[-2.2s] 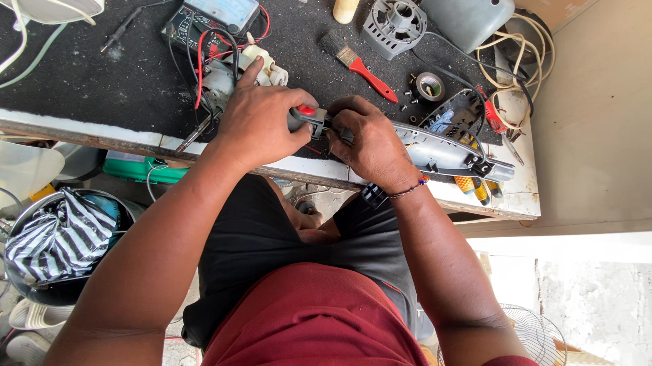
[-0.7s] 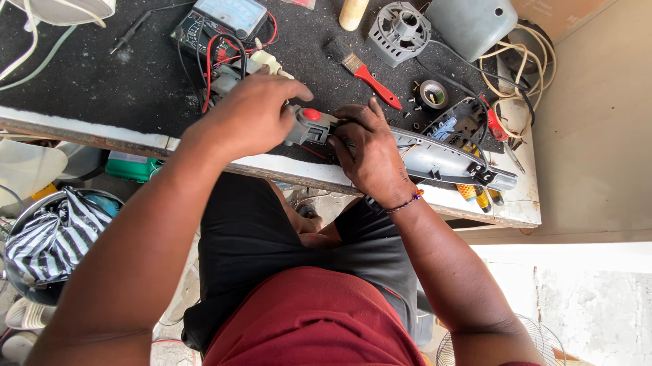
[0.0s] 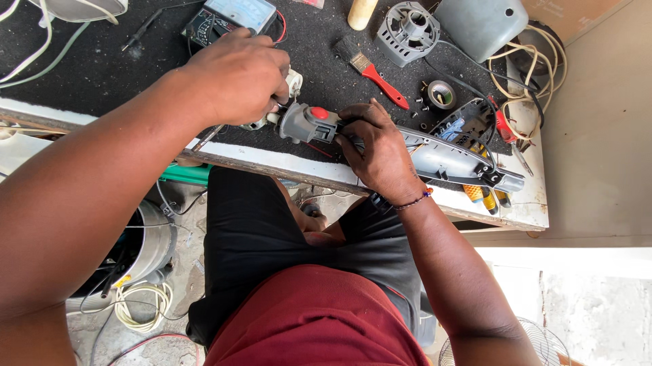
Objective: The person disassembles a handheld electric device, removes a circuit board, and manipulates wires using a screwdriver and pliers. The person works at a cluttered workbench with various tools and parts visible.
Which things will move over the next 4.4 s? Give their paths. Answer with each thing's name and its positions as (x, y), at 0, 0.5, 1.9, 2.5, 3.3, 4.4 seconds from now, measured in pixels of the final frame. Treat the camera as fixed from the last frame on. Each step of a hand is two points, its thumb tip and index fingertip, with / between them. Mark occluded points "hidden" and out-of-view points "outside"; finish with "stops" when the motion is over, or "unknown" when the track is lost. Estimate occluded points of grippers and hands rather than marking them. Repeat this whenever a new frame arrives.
silver fan motor with shaft: (257, 114) hidden (268, 98) (263, 102) (249, 103) (262, 105)
left hand: (274, 107)/(278, 104) (284, 108)/(288, 106) (285, 107)/(284, 106) (284, 109)/(284, 105) (255, 85)/(270, 78) (278, 103)/(286, 98)
right hand: (337, 137)/(340, 137) (340, 140)/(348, 140) (345, 136)/(352, 141) (342, 139)/(354, 141) (339, 146)/(349, 136) (341, 139)/(348, 135)

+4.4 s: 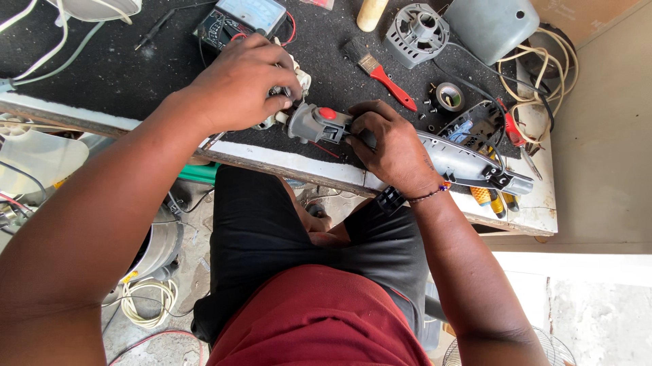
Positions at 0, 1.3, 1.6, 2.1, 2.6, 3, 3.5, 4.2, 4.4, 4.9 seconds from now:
gray fan neck housing with red knob: (428, 153) (435, 159) (437, 160) (435, 156) (438, 162) (444, 164) (402, 152) (397, 154) (397, 152) (418, 132)
silver fan motor with shaft: (271, 105) (256, 90) (256, 90) (256, 90) (256, 90) (256, 90) (256, 90) (256, 90) (256, 90) (243, 81)
left hand: (287, 103)/(294, 98) (337, 116)/(338, 114) (336, 118)/(340, 110) (332, 121)/(342, 117) (329, 119)/(337, 117) (331, 121)/(337, 120) (339, 157)/(348, 109) (339, 153)/(349, 111) (323, 146)/(347, 107) (329, 135)/(332, 93)
right hand: (349, 139)/(356, 135) (356, 145)/(364, 136) (351, 147)/(360, 136) (357, 138)/(364, 140) (360, 145)/(369, 147) (368, 148)/(377, 148) (428, 181)/(422, 175) (481, 194)/(482, 184) (506, 201)/(529, 190) (574, 196)/(606, 193)

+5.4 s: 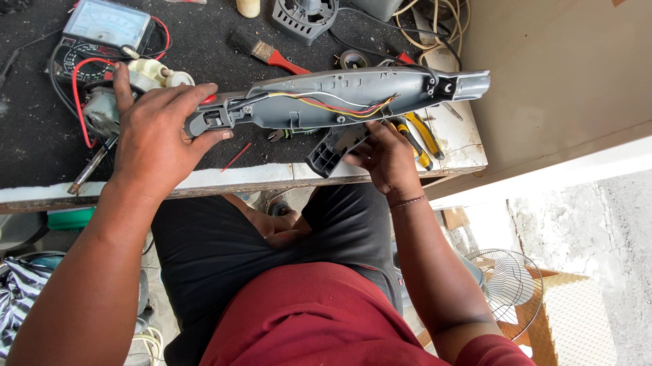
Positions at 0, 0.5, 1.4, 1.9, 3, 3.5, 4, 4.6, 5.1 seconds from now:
gray fan neck housing with red knob: (326, 100) (334, 99) (313, 135) stops
gray housing cover with blue switch block: (354, 134) (456, 57) (400, 54) (322, 101) (334, 87) (329, 84) (327, 79) (328, 82) (318, 82)
silver fan motor with shaft: (107, 109) (102, 105) (129, 112) (143, 119) stops
yellow-handled screwdriver: (406, 155) (406, 155) (406, 155) (406, 155) (406, 155) (408, 153) (451, 156) (424, 89) (382, 78)
left hand: (230, 136)/(214, 90) (219, 136)/(206, 88) (235, 152)/(239, 104) (296, 155)/(254, 66) (280, 92)/(264, 62) (278, 88)/(268, 65) (278, 78)/(272, 57) (280, 85)/(271, 67) (282, 85)/(277, 72)
right hand: (369, 124)/(369, 129) (441, 114)/(442, 105) (468, 63)/(459, 58) (375, 69)/(358, 60) (418, 159)/(429, 144) (408, 169)/(424, 162) (477, 164)/(479, 158) (435, 85)/(481, 60) (395, 72)/(434, 45)

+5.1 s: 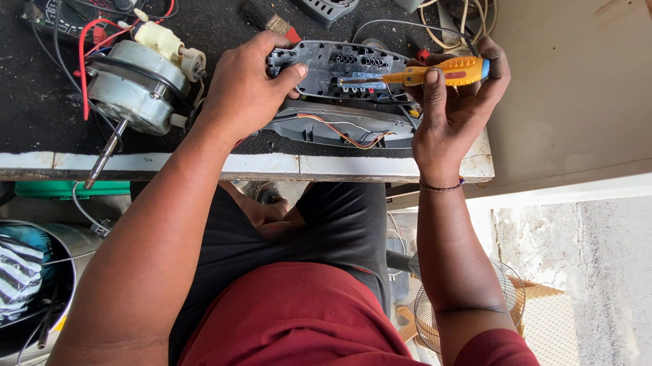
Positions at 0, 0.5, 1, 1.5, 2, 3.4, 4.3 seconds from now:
gray housing cover with blue switch block: (346, 70) (352, 82) (362, 82) (362, 82) (362, 82) (365, 83) (365, 75)
yellow-handled screwdriver: (423, 75) (418, 86) (431, 94) (434, 130) (376, 149) (495, 136) (495, 124)
left hand: (302, 68)/(297, 52) (299, 77)/(286, 55) (367, 109)/(344, 108) (309, 122)/(327, 106) (317, 129)/(313, 128) (317, 87)/(306, 50) (328, 87)/(328, 44)
right hand: (435, 69)/(484, 46) (445, 83)/(472, 69) (465, 92)/(485, 66) (460, 132)/(474, 124) (401, 154)/(417, 140) (524, 149)/(523, 140) (525, 123)/(560, 111)

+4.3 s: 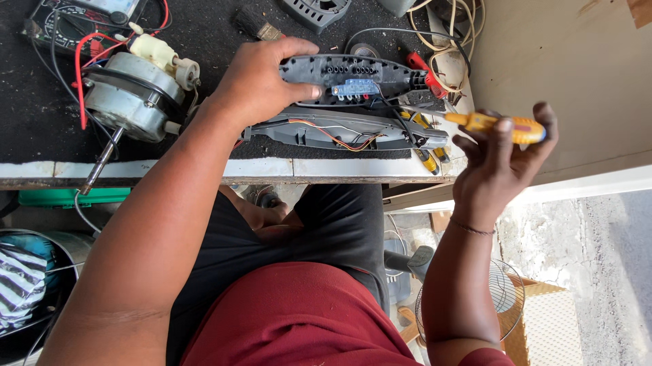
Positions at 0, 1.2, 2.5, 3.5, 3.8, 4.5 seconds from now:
gray housing cover with blue switch block: (351, 79) (341, 78) stops
yellow-handled screwdriver: (479, 123) (390, 82) (359, 85) (367, 73) (365, 64) (360, 62)
left hand: (317, 92)/(316, 51) (309, 96)/(315, 52) (291, 69)/(305, 59) (291, 69)/(304, 59) (291, 69)/(303, 58) (289, 69)/(308, 63)
right hand: (508, 121)/(540, 109) (394, 76)/(433, 47) (362, 90)/(369, 77) (370, 83)/(380, 64) (382, 8)/(364, 1) (389, 5)/(381, 4)

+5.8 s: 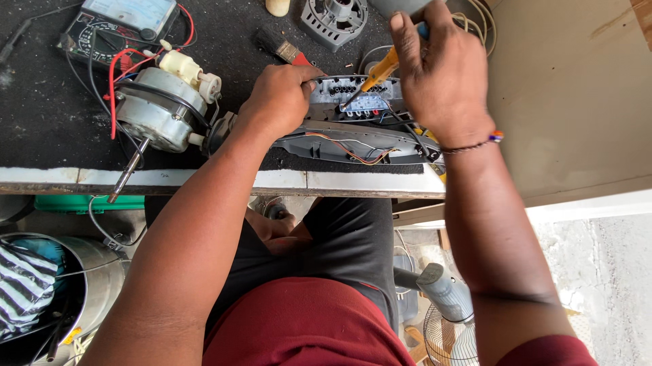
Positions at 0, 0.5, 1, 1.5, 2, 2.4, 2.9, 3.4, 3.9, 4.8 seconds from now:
yellow-handled screwdriver: (381, 70) (383, 81) (386, 78) (385, 78) (387, 85) (389, 84) (387, 65) (372, 58) (399, 65) (447, 97)
left hand: (308, 84)/(326, 79) (309, 83)/(326, 78) (310, 83)/(324, 76) (309, 83)/(326, 77) (311, 81)/(327, 76) (311, 84)/(327, 78) (306, 85)/(322, 62) (310, 70)/(314, 68) (263, 67)/(270, 63) (342, 113)/(331, 96)
right hand: (394, 18)/(416, 38) (380, 53)/(429, 70) (392, 88)/(383, 66) (394, 85)/(382, 67) (379, 87)/(390, 65) (393, 92)/(386, 78) (398, 73)/(386, 57) (374, 71)/(370, 49) (404, 76)/(403, 55) (450, 102)/(453, 89)

